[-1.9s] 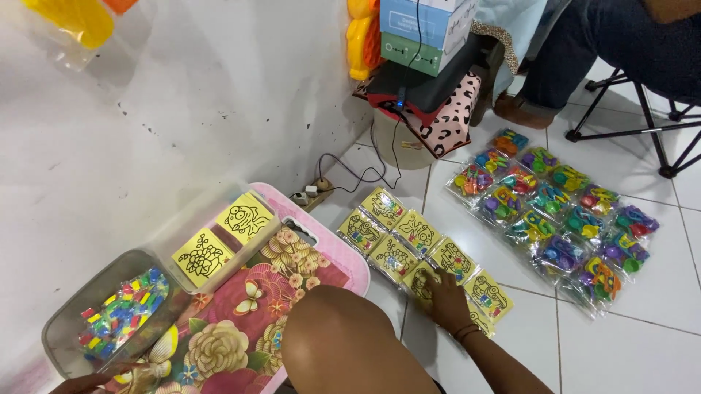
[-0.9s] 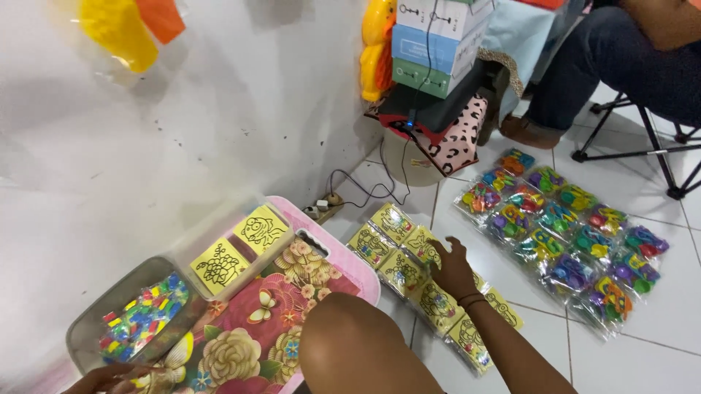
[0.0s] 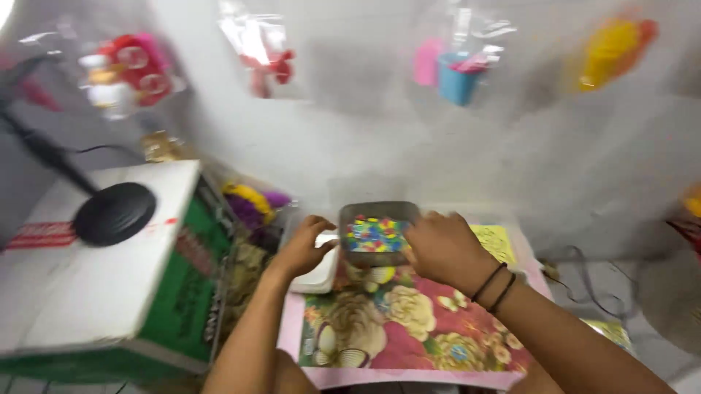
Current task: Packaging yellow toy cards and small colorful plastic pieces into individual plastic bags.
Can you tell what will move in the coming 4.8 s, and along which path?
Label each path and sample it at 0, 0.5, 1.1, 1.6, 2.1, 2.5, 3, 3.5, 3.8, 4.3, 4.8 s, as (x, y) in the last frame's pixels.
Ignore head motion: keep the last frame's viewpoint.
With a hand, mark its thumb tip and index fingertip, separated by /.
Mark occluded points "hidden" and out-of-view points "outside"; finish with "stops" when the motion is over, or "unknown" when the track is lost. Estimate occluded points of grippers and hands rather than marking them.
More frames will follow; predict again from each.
clear plastic bag: hidden hidden hidden (316, 212) (357, 198) (434, 217) (456, 238) (445, 234) (428, 239) (413, 250) (400, 251)
left hand: (333, 242)/(333, 230) (320, 267)/(326, 263) (332, 270)/(331, 265) (322, 241)/(316, 238) (351, 231)/(354, 216) (412, 258)/(416, 239) (435, 236)/(408, 210) (431, 248)/(425, 260) (424, 249)/(408, 261) (408, 253)/(400, 261) (388, 250)/(378, 255)
right hand: (411, 245)/(423, 241) (450, 284)/(454, 270) (439, 300)/(447, 285) (440, 294)/(450, 280) (420, 257)/(417, 258) (435, 223)/(441, 219) (462, 219)/(461, 221) (465, 204)/(456, 204) (464, 204)/(459, 209) (444, 247)/(442, 253) (485, 219)/(486, 222)

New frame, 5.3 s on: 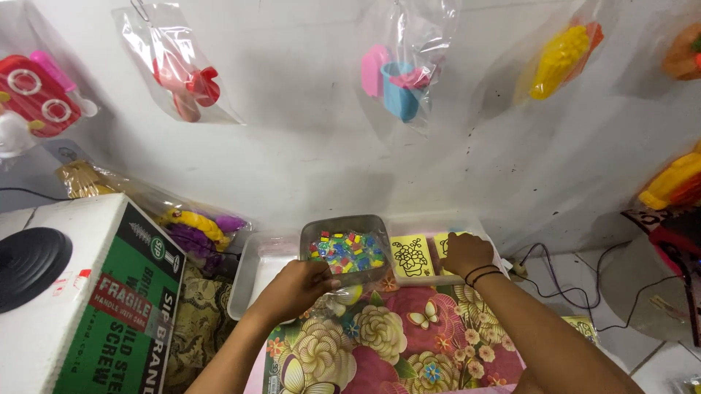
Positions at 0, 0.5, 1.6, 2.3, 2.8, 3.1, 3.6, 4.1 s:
yellow fish card: (444, 246) (438, 247) (417, 233) (399, 210) (388, 230) (380, 256) (361, 261) (347, 284)
clear plastic bag: (350, 282) (348, 282) (359, 291) (346, 274) (345, 282) (351, 294) (340, 298) (353, 287)
left hand: (334, 286)/(323, 291) (332, 287)/(320, 291) (332, 306)/(326, 300) (335, 282)/(331, 282) (335, 278)/(332, 281) (345, 285)/(342, 289) stops
right hand: (442, 260)/(456, 245) (450, 254)/(454, 251) (438, 231)/(431, 187) (431, 216)/(439, 205) (423, 228)/(427, 215) (412, 243)/(411, 226) (404, 244)/(394, 217) (391, 259)/(378, 245)

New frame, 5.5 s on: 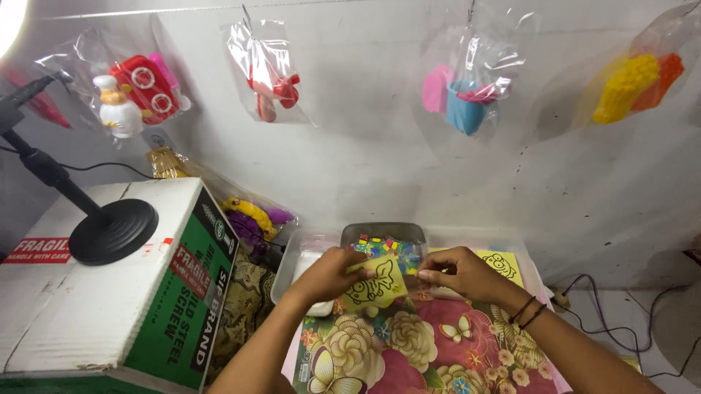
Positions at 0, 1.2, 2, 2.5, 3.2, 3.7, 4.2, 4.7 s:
yellow fish card: (376, 281) (342, 256) (352, 261) (368, 275) (378, 289) (375, 293) stops
clear plastic bag: (392, 278) (360, 248) (374, 254) (387, 268) (391, 282) (391, 283) stops
small packet of colorful pieces: hidden (387, 253) (416, 225) (435, 246) (402, 262) (381, 274) (379, 277) (379, 280)
left hand: (369, 278)/(361, 276) (338, 254)/(334, 253) (350, 262)/(343, 255) (360, 253)/(356, 268) (367, 263)/(351, 283) (363, 262)/(367, 281) (369, 283)/(370, 279) (369, 286)/(370, 280)
right hand: (425, 272)/(420, 278) (380, 264)/(396, 275) (422, 230)/(417, 213) (443, 241)/(437, 233) (407, 261)/(410, 245) (386, 275)/(395, 269) (381, 271)/(395, 274) (389, 272)/(394, 274)

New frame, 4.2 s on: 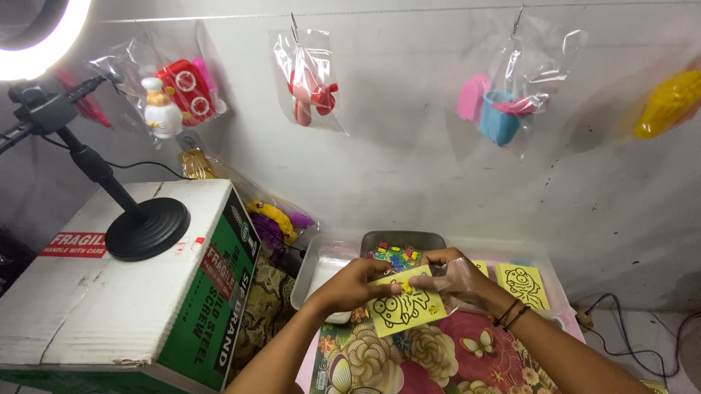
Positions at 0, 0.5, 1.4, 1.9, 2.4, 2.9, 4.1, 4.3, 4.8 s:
yellow fish card: (405, 302) (406, 307) (406, 302) (375, 254) (376, 249) (376, 252) stops
clear plastic bag: (422, 294) (420, 299) (419, 294) (391, 249) (389, 239) (390, 242) stops
small packet of colorful pieces: (407, 287) (407, 291) (393, 284) (363, 243) (363, 239) (364, 241) stops
left hand: (397, 293)/(397, 288) (397, 295)/(398, 290) (392, 298)/(390, 288) (364, 253)/(364, 246) (363, 248)/(364, 243) (364, 251)/(365, 245) stops
right hand: (410, 281)/(423, 285) (417, 283)/(422, 285) (407, 280)/(422, 281) (429, 251)/(425, 267) (396, 316)/(381, 296) (392, 312)/(387, 306) (393, 308)/(388, 305) (393, 308)/(389, 307) (397, 300)/(391, 299)

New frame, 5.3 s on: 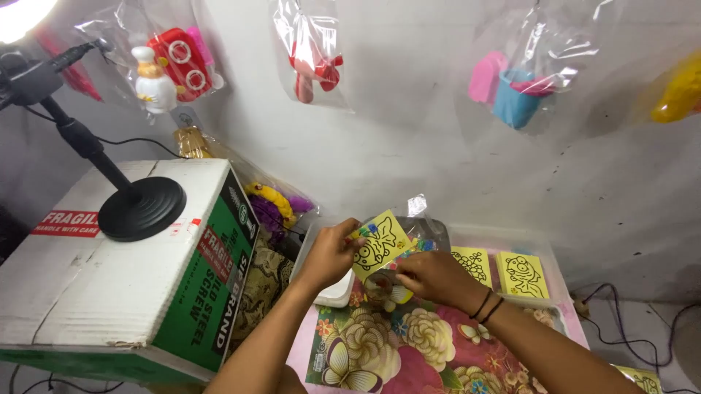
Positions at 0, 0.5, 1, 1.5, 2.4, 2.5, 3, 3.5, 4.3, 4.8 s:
yellow fish card: (378, 244) (383, 245) (386, 248) (388, 250) (416, 283) (417, 283) (432, 293) (427, 294) (419, 291) (417, 288)
clear plastic bag: (392, 234) (398, 237) (402, 242) (405, 244) (431, 275) (433, 275) (447, 284) (444, 286) (435, 284) (432, 280)
small packet of colorful pieces: (365, 231) (371, 232) (374, 235) (378, 236) (402, 261) (404, 261) (419, 272) (414, 272) (407, 271) (405, 268)
left hand: (366, 242)/(365, 235) (371, 244)/(369, 236) (374, 247)/(374, 239) (376, 251)/(376, 241) (402, 272)/(403, 267) (405, 277)/(407, 271) (415, 285)/(419, 278) (413, 284)/(415, 280) (405, 280)/(408, 276) (404, 278)/(405, 275)
right hand: (402, 277)/(401, 275) (436, 312)/(438, 309) (461, 322)/(461, 320) (465, 324)/(465, 323) (474, 271)/(468, 265) (466, 282)/(460, 276) (461, 293)/(455, 288) (467, 287)/(466, 275) (482, 264)/(469, 296) (463, 296)/(460, 297)

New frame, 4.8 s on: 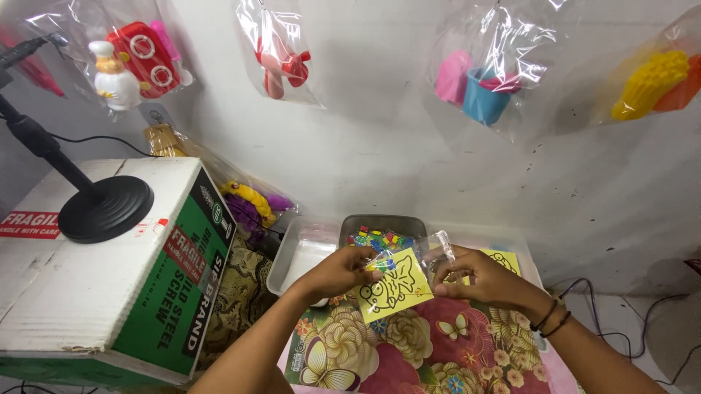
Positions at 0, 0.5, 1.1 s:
left hand: (381, 275)/(383, 272) (380, 275)/(380, 273) (387, 291)/(387, 277)
right hand: (439, 292)/(437, 292) (435, 285)/(436, 283) (442, 265)/(439, 268)

